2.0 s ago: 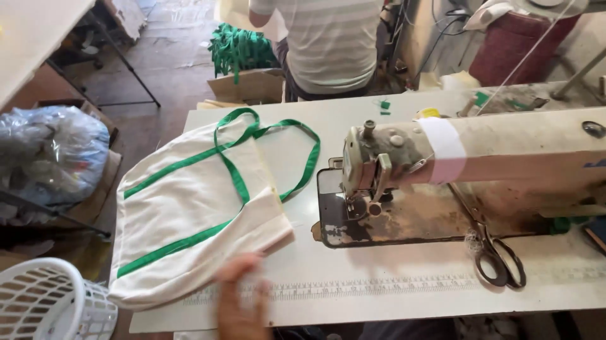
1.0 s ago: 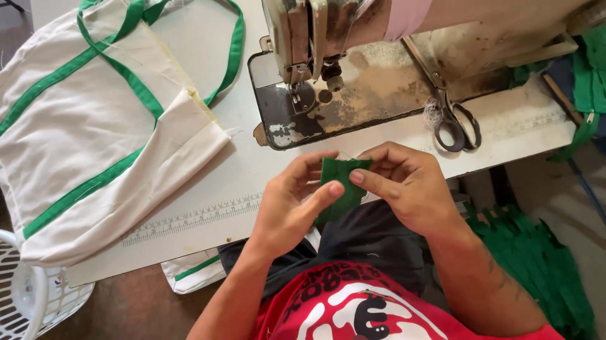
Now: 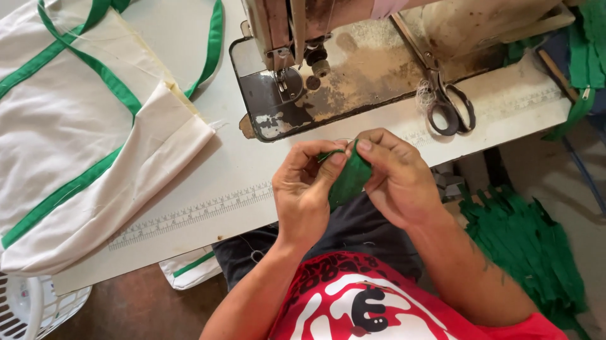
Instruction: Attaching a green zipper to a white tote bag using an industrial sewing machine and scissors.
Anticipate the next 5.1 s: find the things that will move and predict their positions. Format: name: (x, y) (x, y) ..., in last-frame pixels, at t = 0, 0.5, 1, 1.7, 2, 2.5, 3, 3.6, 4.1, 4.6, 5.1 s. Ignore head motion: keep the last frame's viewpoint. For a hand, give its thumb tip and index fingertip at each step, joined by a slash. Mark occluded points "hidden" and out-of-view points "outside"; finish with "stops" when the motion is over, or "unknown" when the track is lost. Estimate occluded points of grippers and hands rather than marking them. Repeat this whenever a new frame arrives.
green zipper: (348, 177) (329, 177) (277, 134) (267, 141) (277, 159) (290, 155) (297, 157) (300, 154) (301, 162) (290, 163) (291, 166)
left hand: (340, 149)/(338, 145) (329, 169)/(324, 153) (268, 149)/(277, 144) (270, 142)/(275, 114) (275, 124)/(271, 100) (274, 122)/(274, 98) (272, 115)/(268, 88) (283, 116)/(272, 88) (301, 131)/(269, 97) (291, 134)/(266, 93) (291, 136)/(271, 93)
right hand: (361, 140)/(354, 143) (345, 153)/(348, 142) (298, 133)/(298, 129) (304, 122)/(287, 114) (304, 116)/(284, 99) (294, 121)/(281, 93) (296, 126)/(287, 95) (298, 116)/(291, 87) (330, 55)/(313, 57) (313, 63)/(296, 68) (496, 87)/(505, 69)

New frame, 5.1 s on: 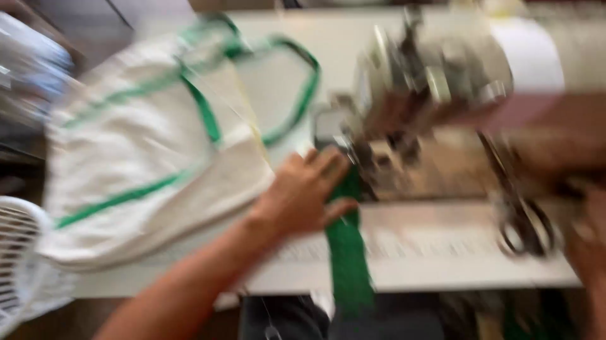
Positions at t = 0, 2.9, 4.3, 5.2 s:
green zipper: (347, 236) (337, 247) (354, 273) (345, 266)
large metal scissors: (513, 200) (513, 200) outside outside
left hand: (356, 205)/(347, 159) (374, 296)/(335, 233) (353, 275)/(342, 247) (341, 280)/(337, 236)
right hand: (578, 211)/(592, 195) (540, 230)/(556, 201) outside outside

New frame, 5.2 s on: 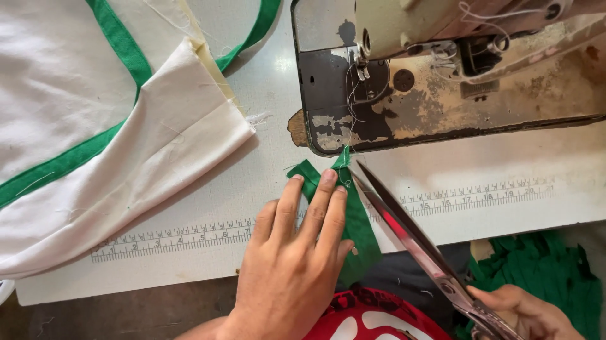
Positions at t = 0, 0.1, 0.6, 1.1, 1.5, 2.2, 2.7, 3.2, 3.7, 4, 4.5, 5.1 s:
green zipper: (352, 222) (352, 221) (335, 211) (247, 262) stops
large metal scissors: (443, 277) (438, 275) (483, 245) (539, 113) (578, 127) (578, 127) (578, 127) (578, 127) (578, 127) (556, 121) (535, 253) outside
white sewing thread: (351, 104) (351, 104) (351, 104) (462, 22) (460, 27) (389, 112) (396, 74) (326, 36) (363, 120) (367, 99) (376, 114) (355, 62)
left hand: (349, 240)/(342, 191) (349, 241)/(342, 191) (330, 222)/(329, 163) (425, 84)/(455, 36) (439, 37)/(443, 50) (358, 196)/(360, 163) (422, 73)/(432, 137) (295, 36)/(282, 47) (410, 212)/(410, 197) (353, 165)/(354, 164) (422, 188)/(397, 217) (341, 66)/(345, 66)
right hand: (518, 321)/(481, 287) (514, 320)/(475, 284) (515, 313)/(499, 252) (533, 165)/(532, 108) (516, 208)/(535, 144) (337, 253)/(319, 247) (360, 255)/(338, 239) (415, 82)/(414, 87) (527, 174)/(516, 169) (496, 36)/(546, 19) (454, 234)/(483, 237) (526, 72)/(528, 45)

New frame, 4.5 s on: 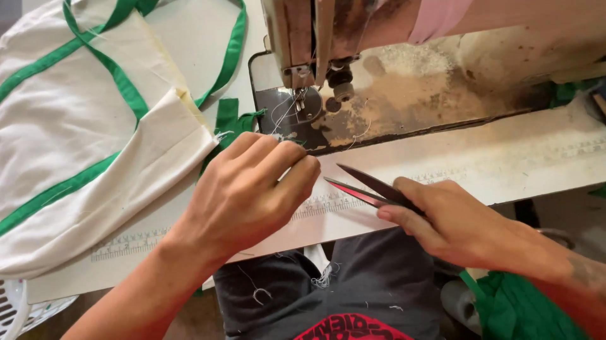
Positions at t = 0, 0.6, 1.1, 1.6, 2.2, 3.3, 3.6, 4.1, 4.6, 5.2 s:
green zipper: (223, 137) (223, 137) (223, 137) (223, 137) (223, 137) (223, 137) (223, 137) (223, 137) (252, 186) (248, 170)
large metal scissors: (426, 210) (475, 108) (476, 101) stops
white sewing thread: (287, 115) (299, 96) (310, 112) (313, 111) (312, 110) (332, 118) (288, 85) hidden hidden hidden
left hand: (309, 152)/(297, 172) (284, 97)/(288, 97) (288, 97)/(286, 99) (286, 95)/(285, 100) (284, 95)/(284, 99) (284, 93)/(285, 97) (280, 91)/(275, 77) (294, 132)/(287, 108) (319, 240)/(302, 202) (315, 221)/(313, 201)
right hand: (383, 213)/(410, 216) (423, 91)/(418, 73) (366, 106)/(365, 98) (365, 103)/(354, 93) (375, 113)/(362, 101) (360, 105)/(340, 104) (383, 81)/(360, 73) (359, 102)/(363, 106) (350, 117)/(351, 101) (376, 184)/(350, 187)

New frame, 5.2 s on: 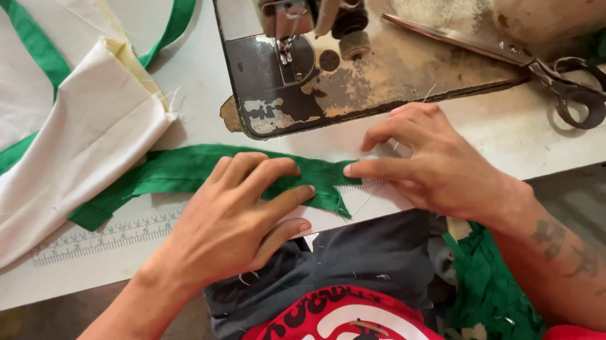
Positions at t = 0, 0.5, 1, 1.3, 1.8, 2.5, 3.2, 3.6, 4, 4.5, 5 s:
green zipper: (218, 168) (218, 184) (216, 183) (233, 115) (208, 30) (223, 7) (218, 5) (219, 14) (221, 11) (213, 9) outside
left hand: (309, 219)/(306, 193) (340, 213)/(330, 186) (354, 226)/(339, 176) (324, 207)/(327, 146) (257, 122)/(266, 103) (250, 89)/(265, 66) (266, 85)/(254, 65) (267, 95)/(265, 51) (270, 91)/(267, 46) (270, 91)/(263, 39) (276, 53)/(269, 16)
right hand: (380, 166)/(351, 171) (353, 169)/(342, 166) (345, 163)/(345, 151) (354, 166)/(343, 143) (309, 124)/(289, 92) (285, 149)/(272, 101) (301, 135)/(285, 82) (297, 150)/(291, 115) (292, 139)/(280, 101) (291, 143)/(278, 106) (299, 117)/(287, 69)

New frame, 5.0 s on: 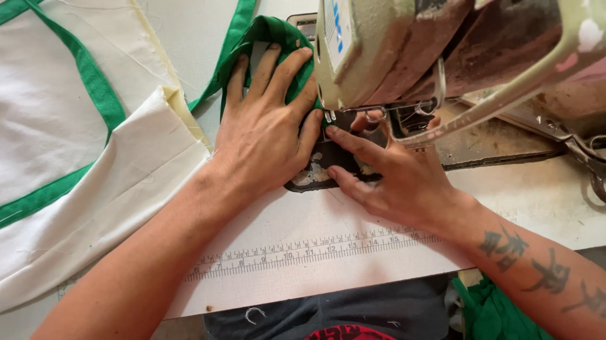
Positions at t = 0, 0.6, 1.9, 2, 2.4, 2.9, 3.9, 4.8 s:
green zipper: (275, 33) (269, 31) (298, 56) (300, 57) (279, 18) stops
large metal scissors: (561, 134) (561, 134) (561, 134) (561, 134) (561, 134) (561, 134) (561, 134) (504, 242)
white sewing thread: hidden hidden (356, 128) (335, 150) hidden hidden (357, 185) (335, 165)
left hand: (321, 111)/(317, 75) (318, 103)/(312, 60) (323, 152)/(320, 115) (322, 150)/(322, 115) (376, 170)/(329, 132) (266, 241)/(252, 256) (373, 288)/(394, 268) (375, 226)/(366, 244)
right hand: (335, 170)/(330, 126) (333, 167)/(331, 125) (420, 94)/(390, 94) (456, 121)/(468, 108) (476, 175)/(486, 171) (339, 184)/(294, 156) (409, 290)/(379, 276) (395, 227)/(427, 226)

